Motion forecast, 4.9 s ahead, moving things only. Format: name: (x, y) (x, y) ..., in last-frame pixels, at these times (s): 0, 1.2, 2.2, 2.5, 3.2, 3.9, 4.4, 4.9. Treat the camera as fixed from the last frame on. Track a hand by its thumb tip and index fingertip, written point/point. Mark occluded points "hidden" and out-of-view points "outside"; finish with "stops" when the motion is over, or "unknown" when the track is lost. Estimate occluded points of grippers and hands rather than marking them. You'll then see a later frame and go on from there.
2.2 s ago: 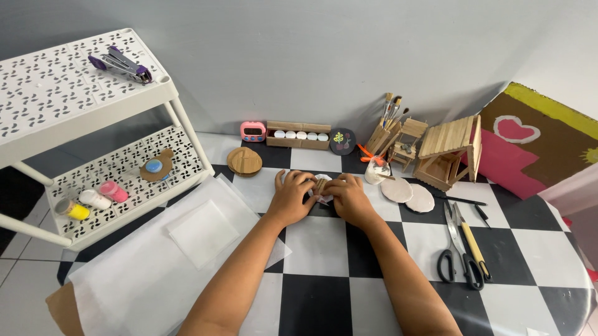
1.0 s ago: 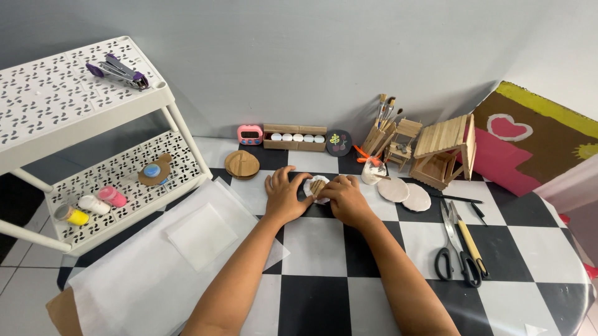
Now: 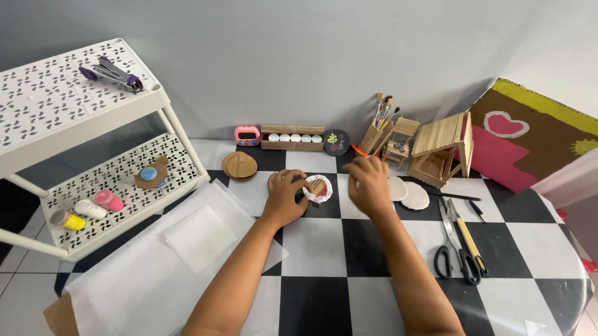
wooden glue stick: hidden (390, 161) (338, 189) (336, 191) (332, 198) (330, 198) stops
right hand: (355, 173)/(344, 171) (406, 157)/(398, 155) (353, 192)/(347, 188) (352, 193)/(347, 189) (343, 199)/(340, 195) (340, 199)/(337, 195) stops

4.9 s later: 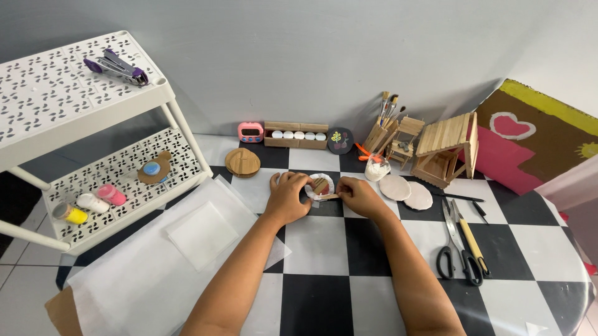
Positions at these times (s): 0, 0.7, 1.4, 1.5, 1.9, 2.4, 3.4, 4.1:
wooden glue stick: (329, 197) (331, 199) (331, 197) (330, 198) (330, 198) (371, 165) (390, 170) (390, 170)
right hand: (340, 196)/(339, 195) (345, 196)/(344, 198) (343, 195)/(343, 196) (340, 196)/(340, 198) (342, 196)/(341, 197) (386, 168)/(381, 168) (331, 194)/(318, 193) (331, 193)/(320, 197)

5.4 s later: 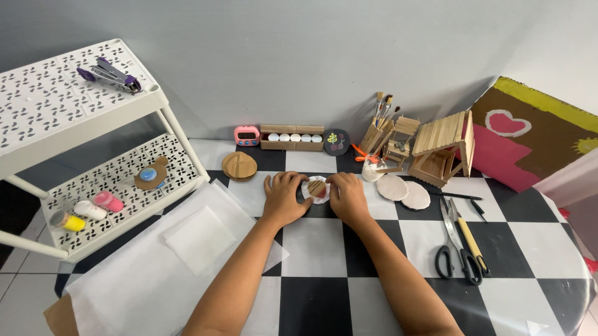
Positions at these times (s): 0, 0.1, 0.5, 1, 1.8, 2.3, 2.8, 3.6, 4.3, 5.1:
white paper-covered cardboard disc: (316, 189) (316, 189) (315, 187) (310, 184) (312, 187) (312, 188) (311, 187) (312, 182) stops
left hand: (311, 199)/(307, 181) (311, 199)/(306, 179) (311, 198)/(305, 174) (296, 186)/(302, 178) (300, 180)/(298, 176) stops
right hand: (334, 185)/(327, 184) (333, 185)/(333, 183) (330, 188)/(329, 180) (328, 182)/(326, 181) (327, 186)/(328, 179) (325, 186)/(326, 180) (325, 190)/(310, 187) (323, 185)/(328, 183) (327, 184)/(330, 171) (326, 182)/(328, 180)

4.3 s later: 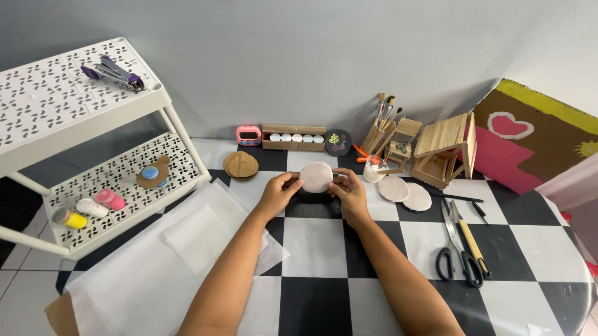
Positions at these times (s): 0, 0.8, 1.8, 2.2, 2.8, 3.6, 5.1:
white paper-covered cardboard disc: (316, 177) (318, 179) (307, 179) (311, 182) (312, 185) (405, 208) (445, 208)
left hand: (304, 180)/(304, 178) (303, 181)/(304, 183) (296, 180)/(293, 174) (301, 182)/(297, 176) (303, 180)/(298, 175) (372, 200)/(367, 199) (413, 217)/(401, 184)
right hand: (329, 185)/(332, 171) (328, 183)/(330, 181) (322, 178)/(323, 171) (325, 179)/(326, 169) (326, 178)/(328, 169) (400, 199)/(401, 190) (426, 205)/(425, 195)

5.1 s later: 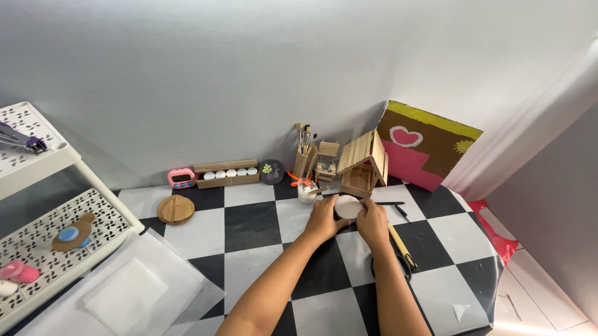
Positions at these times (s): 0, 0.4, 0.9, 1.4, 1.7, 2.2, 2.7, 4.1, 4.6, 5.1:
white paper-covered cardboard disc: (349, 206) (348, 207) (351, 207) (349, 205) (345, 203) (351, 182) stops
brown cardboard disc: (177, 210) (177, 210) (177, 210) (177, 210) (177, 210) (177, 210) hidden (205, 192) (213, 185) (228, 180)
left hand: (351, 224)/(336, 196) (349, 224)/(336, 197) (352, 215)/(339, 193) (346, 215)/(337, 199) (343, 214)/(335, 196) (325, 226)/(325, 210) (230, 194)/(227, 180) (200, 199)/(195, 184) (206, 200)/(194, 181) (210, 195)/(191, 180)
right hand: (363, 211)/(361, 203) (349, 225)/(354, 200) (362, 218)/(362, 200) (353, 218)/(359, 205) (349, 214)/(356, 201) (329, 203)/(323, 201) (269, 214)/(263, 203) (228, 209)/(216, 196) (236, 197)/(229, 185) (245, 191)/(242, 181)

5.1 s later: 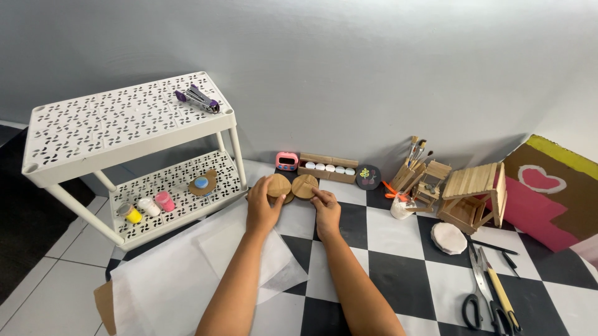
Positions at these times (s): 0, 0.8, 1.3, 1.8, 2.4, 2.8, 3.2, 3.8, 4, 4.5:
brown cardboard disc: (305, 187) (293, 196) (278, 193) stops
brown cardboard disc: (278, 186) (281, 180) (307, 191) (332, 202) (343, 224) (342, 218) stops
left hand: (283, 195)/(271, 175) (283, 194)/(273, 169) (301, 204)/(309, 175) (329, 196)/(328, 195) (349, 211)/(343, 211) (346, 206)/(344, 205) (345, 207)/(341, 202) (346, 208)/(345, 200) (344, 209)/(341, 201) (341, 208)/(339, 200)
right hand: (314, 199)/(313, 188) (306, 209)/(301, 190) (326, 185)/(315, 187) (340, 206)/(341, 205) (351, 220)/(347, 221) (351, 219)/(348, 219) (354, 218)/(358, 209) (358, 216)/(359, 220) (361, 215)/(361, 218) (357, 216)/(357, 214)

